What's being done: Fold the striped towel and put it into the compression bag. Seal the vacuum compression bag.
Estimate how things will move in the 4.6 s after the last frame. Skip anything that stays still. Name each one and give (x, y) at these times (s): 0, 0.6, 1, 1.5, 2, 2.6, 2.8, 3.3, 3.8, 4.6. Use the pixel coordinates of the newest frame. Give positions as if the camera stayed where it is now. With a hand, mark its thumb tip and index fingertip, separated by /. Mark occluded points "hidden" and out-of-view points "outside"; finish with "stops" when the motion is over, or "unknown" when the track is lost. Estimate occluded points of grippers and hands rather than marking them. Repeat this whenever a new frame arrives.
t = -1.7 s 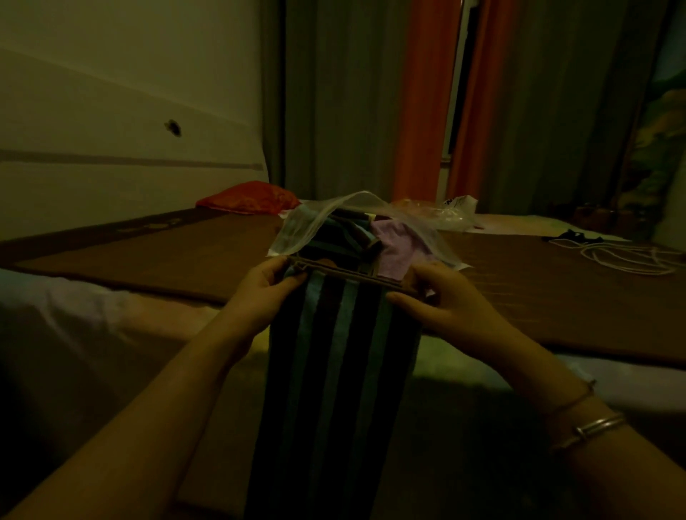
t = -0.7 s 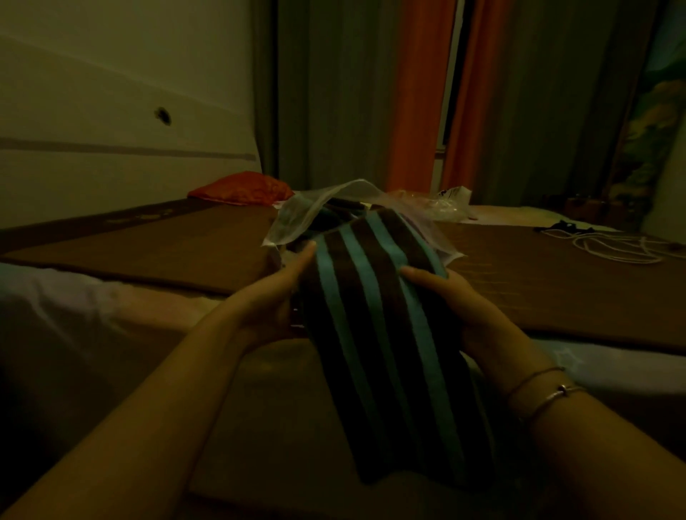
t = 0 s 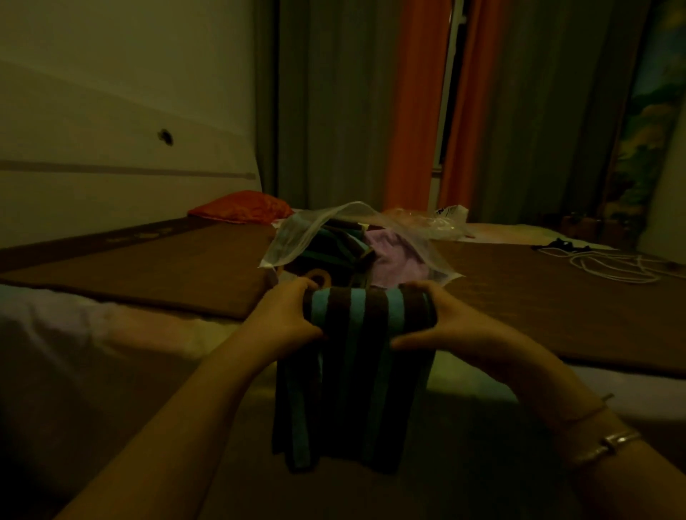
blue and brown striped towel: (354, 370) (365, 286) (364, 250) (366, 251) (367, 249) (363, 249) (363, 245) (362, 243) (378, 249) (372, 248)
clear plastic compression bag: (359, 249) (359, 249) (359, 249) (359, 249) (355, 227) (344, 241) (344, 242) (351, 251) stops
left hand: (328, 335)/(328, 297) (350, 257)/(327, 253) (357, 269)/(318, 239) (344, 269)/(331, 282) (337, 310)/(341, 305) (321, 331)/(327, 329) (323, 332)/(328, 330) (324, 273)/(318, 241) (314, 284)/(296, 269) (353, 310)/(345, 293)
right hand: (398, 344)/(392, 288) (371, 260)/(381, 253) (385, 238)/(404, 230) (381, 269)/(404, 232) (361, 286)/(363, 253) (347, 283)/(359, 246) (345, 280)/(357, 244) (334, 275)/(329, 241) (352, 275)/(355, 245) (341, 281)/(348, 241)

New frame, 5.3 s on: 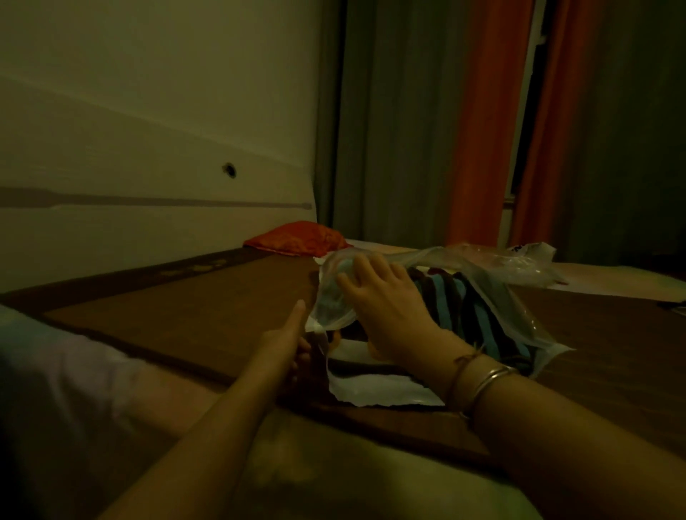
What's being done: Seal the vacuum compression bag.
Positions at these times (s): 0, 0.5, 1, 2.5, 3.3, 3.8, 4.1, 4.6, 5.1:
clear plastic compression bag: (423, 316) (427, 318) (437, 361) (439, 361) (441, 354) (446, 354) (438, 352) (407, 353) (400, 349)
left hand: (302, 303)/(313, 347) (325, 338)/(329, 352) (344, 375)/(353, 403) (335, 373)/(349, 373) (369, 348)/(379, 404) (422, 386)/(426, 402) (415, 390)/(418, 408) (378, 368)/(385, 394) (473, 403)/(474, 415)
right hand: (363, 316)/(337, 267) (372, 338)/(360, 318) (349, 381)/(337, 468) (348, 361)/(335, 381) (410, 378)/(414, 395) (433, 379)/(425, 392) (476, 386)/(464, 409) (555, 355)/(536, 408) (608, 407)/(591, 386)

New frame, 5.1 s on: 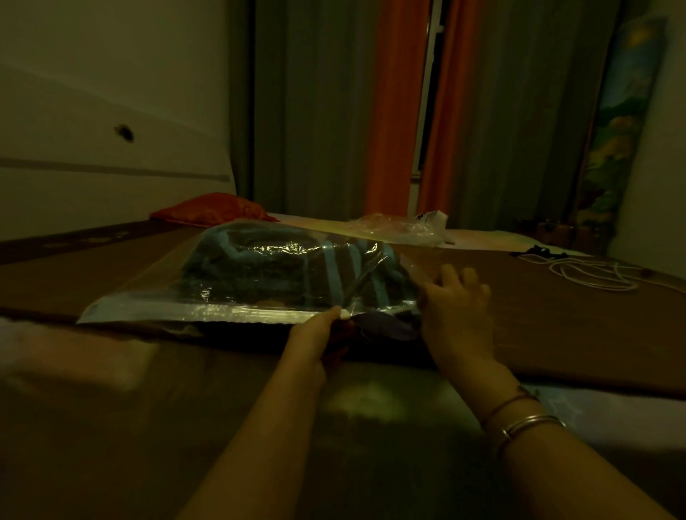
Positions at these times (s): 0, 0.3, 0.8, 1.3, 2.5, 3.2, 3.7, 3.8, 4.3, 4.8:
blue and brown striped towel: (356, 279) (356, 279) (356, 279) (356, 279) (356, 279) (356, 279) (356, 279) (356, 279) (287, 295) (207, 257)
clear plastic compression bag: (287, 277) (292, 279) (286, 280) (285, 280) (282, 283) (279, 281) (279, 280) (278, 280) (236, 283) (206, 258)
left hand: (345, 312)/(348, 323) (341, 318)/(351, 327) (337, 315)/(343, 332) (333, 319)/(330, 339) (315, 318)/(322, 334) (302, 319)/(298, 339) (297, 320)/(295, 341) (296, 319)/(291, 338) (235, 306)/(215, 323) (177, 282)/(174, 296)
right hand: (427, 299)/(421, 289) (428, 306)/(435, 289) (378, 318)/(384, 321) (371, 351)/(376, 346) (321, 316)/(316, 327) (420, 327)/(413, 328) (437, 332)/(433, 326) (433, 333)/(427, 332) (350, 279)/(366, 308) (252, 261)/(280, 267)

